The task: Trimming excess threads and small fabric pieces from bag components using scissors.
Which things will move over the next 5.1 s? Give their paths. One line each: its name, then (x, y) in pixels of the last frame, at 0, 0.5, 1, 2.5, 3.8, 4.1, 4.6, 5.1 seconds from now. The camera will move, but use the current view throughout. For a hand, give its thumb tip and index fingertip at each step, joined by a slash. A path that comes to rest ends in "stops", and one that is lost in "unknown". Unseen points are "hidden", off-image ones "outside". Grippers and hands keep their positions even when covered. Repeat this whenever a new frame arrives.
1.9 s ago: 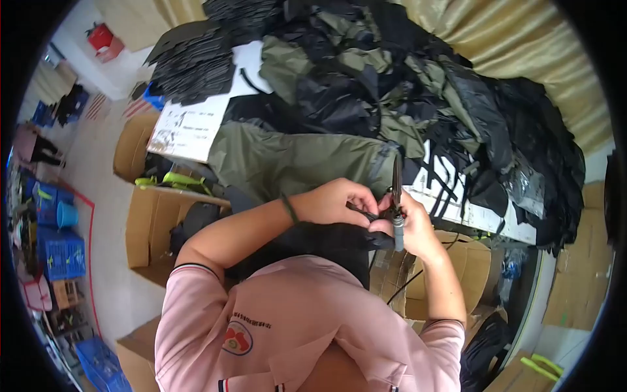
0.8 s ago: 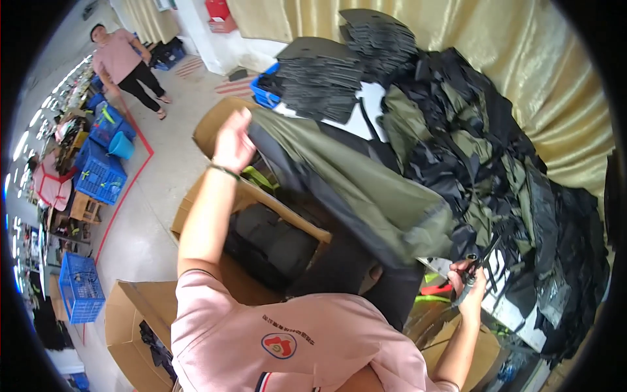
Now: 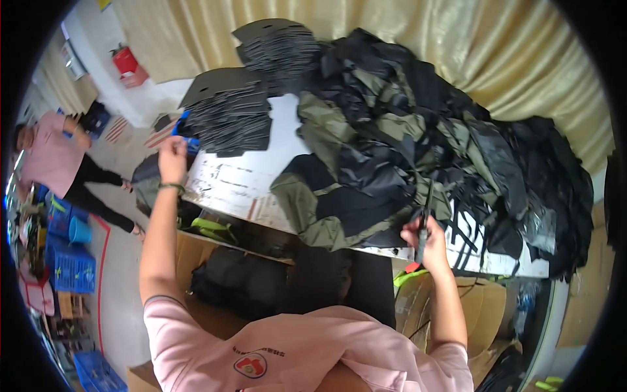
scissors with grey-wrapped handle: (424, 221) (427, 169) (536, 123) (565, 95) (392, 198) (396, 198) (400, 195) (447, 219)
olive and black bag shell: (333, 208) (343, 213) (389, 146) (429, 262) (330, 237) (339, 236) (346, 236) (367, 256)
left hand: (184, 143)/(182, 143) (307, 232)/(321, 200) (276, 107)/(281, 113) (349, 281)/(367, 270) (222, 200)/(218, 196) (290, 232)/(289, 223) (290, 233)/(286, 226) (298, 231)/(298, 220)
right hand: (404, 235)/(411, 229) (418, 182)/(429, 175) (515, 125)/(523, 124) (555, 87)/(551, 79) (394, 211)/(394, 196) (396, 210)/(397, 198) (400, 208)/(403, 196) (435, 232)/(442, 224)

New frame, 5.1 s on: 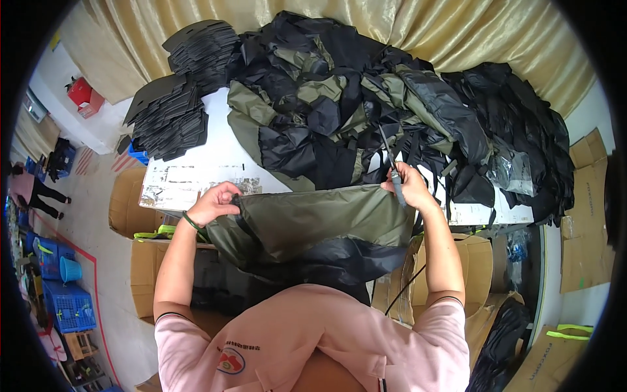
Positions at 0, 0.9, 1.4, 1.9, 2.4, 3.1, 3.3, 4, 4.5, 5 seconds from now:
scissors with grey-wrapped handle: (394, 172) (302, 205) (305, 209) (374, 209) (347, 249) (347, 253) (356, 249) (381, 245) (387, 239) (399, 248)
olive and black bag shell: (313, 223) (290, 245) (290, 251) (283, 208) (293, 203) (283, 208) (283, 207) (277, 212) (285, 221) (291, 229)
left hand: (240, 208)/(238, 198) (266, 230)/(266, 221) (270, 232)/(268, 223) (234, 164)/(233, 152) (312, 245)/(314, 242) (216, 217)/(215, 217) (208, 222)/(216, 216) (184, 223)/(191, 214) (244, 236)/(240, 230) (296, 248)/(297, 243)
right hand: (383, 188)/(390, 179) (317, 226)/(322, 194) (320, 228)/(326, 199) (361, 227)/(375, 212) (351, 261)/(350, 244) (350, 264)/(352, 249) (352, 258)/(356, 248) (359, 253)/(370, 247) (358, 257)/(368, 249) (366, 267)/(375, 260)

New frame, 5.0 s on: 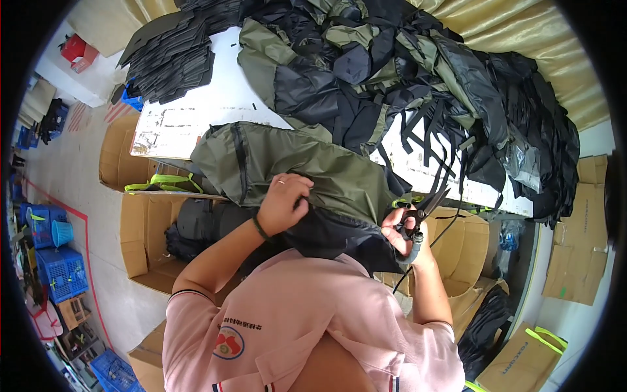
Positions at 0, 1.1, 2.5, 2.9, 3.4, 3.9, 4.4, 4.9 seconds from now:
scissors with grey-wrapped handle: (419, 216) (383, 180) (344, 88) (455, 160) (432, 193) (433, 200) (383, 170) (402, 166)
olive and black bag shell: (304, 181) (108, 155) hidden hidden hidden hidden hidden hidden
olive and black bag shell: (292, 88) (292, 88) (247, 90) (311, 155) (339, 182) (344, 185) (323, 186) (322, 183)
left hand: (306, 203)/(308, 198) (96, 124)/(89, 115) (153, 41)/(186, 1) (211, 118)/(196, 110) (337, 178)/(336, 172) (348, 177)/(348, 174) (345, 169)/(341, 165) (276, 171)/(274, 163)
right hand: (383, 232)/(393, 225) (363, 185)/(371, 182) (312, 105)/(333, 91) (420, 168)/(438, 161) (412, 200)/(424, 197) (421, 208)/(430, 201) (384, 185)/(384, 168) (384, 183)/(392, 175)

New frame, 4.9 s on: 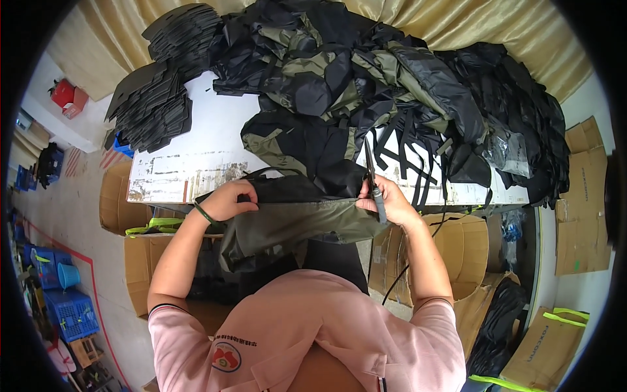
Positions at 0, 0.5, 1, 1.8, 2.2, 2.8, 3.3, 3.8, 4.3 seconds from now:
scissors with grey-wrapped handle: (373, 184) (377, 204) (385, 216) (386, 206) (393, 191) (407, 189) (403, 186) (360, 190) (306, 195)
olive and black bag shell: (299, 214) (296, 208) (294, 210) (293, 210) (297, 219) (308, 216) (306, 214) (299, 221) (287, 227)
left hand: (257, 208)/(254, 200) (347, 224)/(345, 215) (348, 226)/(345, 219) (349, 226)/(346, 219) (258, 219)/(256, 207) (260, 206)/(260, 204) (256, 202)/(253, 186) (270, 206)/(272, 195) (275, 207)/(278, 196)
right hand: (358, 204)/(365, 195) (365, 224)/(375, 207) (399, 235)/(410, 211) (382, 224)/(393, 208) (380, 208)/(389, 199) (394, 200)/(402, 194) (394, 201)/(401, 196) (356, 208)/(373, 189) (318, 218)/(331, 191)

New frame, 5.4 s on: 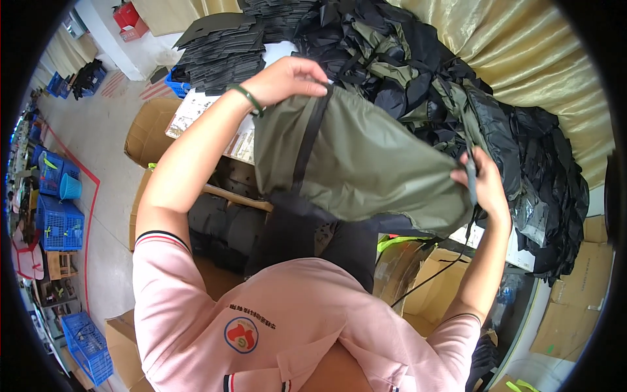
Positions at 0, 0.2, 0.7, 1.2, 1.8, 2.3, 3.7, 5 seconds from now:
scissors with grey-wrapped handle: (470, 162) (445, 142) (399, 210) (404, 208) (411, 221) (409, 216) (366, 184) (388, 110)
olive and black bag shell: (358, 162) (347, 154) (355, 155) (352, 159) (350, 156) (352, 154) hidden hidden
olive and black bag shell: (355, 136) (355, 136) (355, 136) hidden hidden hidden (361, 145) (359, 190)
left hand: (322, 95)/(325, 90) (305, 76)/(306, 66) (372, 206)/(377, 198) (371, 191)/(371, 191) (374, 197)/(377, 197) (375, 197)/(377, 198) (328, 117)/(322, 105) (251, 198)/(250, 195)
right hand: (453, 175)/(466, 166) (438, 156)/(450, 149) (398, 221)/(406, 204) (399, 215)/(407, 207) (407, 234)/(426, 223) (406, 231)/(423, 222) (363, 197)/(374, 184) (374, 127)/(385, 117)

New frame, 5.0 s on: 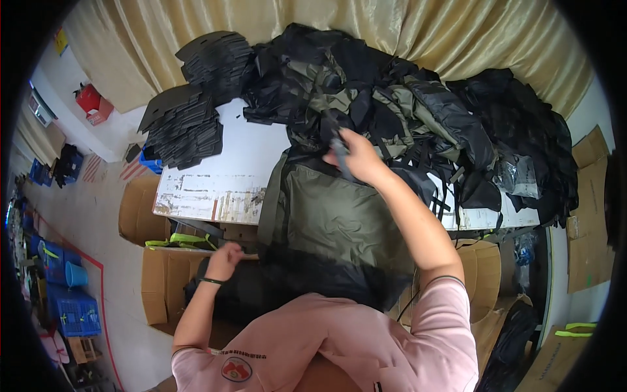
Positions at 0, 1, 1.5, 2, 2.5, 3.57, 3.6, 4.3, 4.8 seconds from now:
scissors with grey-wrapped handle: (337, 139) (389, 195) (406, 203) (407, 205) (350, 197) (350, 204) (350, 204) (393, 243) (389, 248)
olive and black bag shell: (333, 220) (338, 224) (342, 227) (343, 236) (329, 240) (335, 244) (335, 244) (327, 217) (331, 212)
left hand: (244, 254)/(242, 252) (287, 189)/(289, 179) (286, 186)/(285, 182) (291, 209)/(292, 199) (304, 211)/(308, 199) (311, 213)/(315, 202) (311, 213)/(316, 201) (279, 156)/(280, 150) (343, 252)/(345, 250)
right hand: (329, 160)/(337, 147) (384, 207)/(390, 199) (400, 213)/(406, 205) (401, 213)/(406, 208) (358, 215)/(369, 192) (366, 215)/(369, 198) (366, 217)/(371, 200) (388, 256)/(396, 245) (384, 257)/(388, 248)

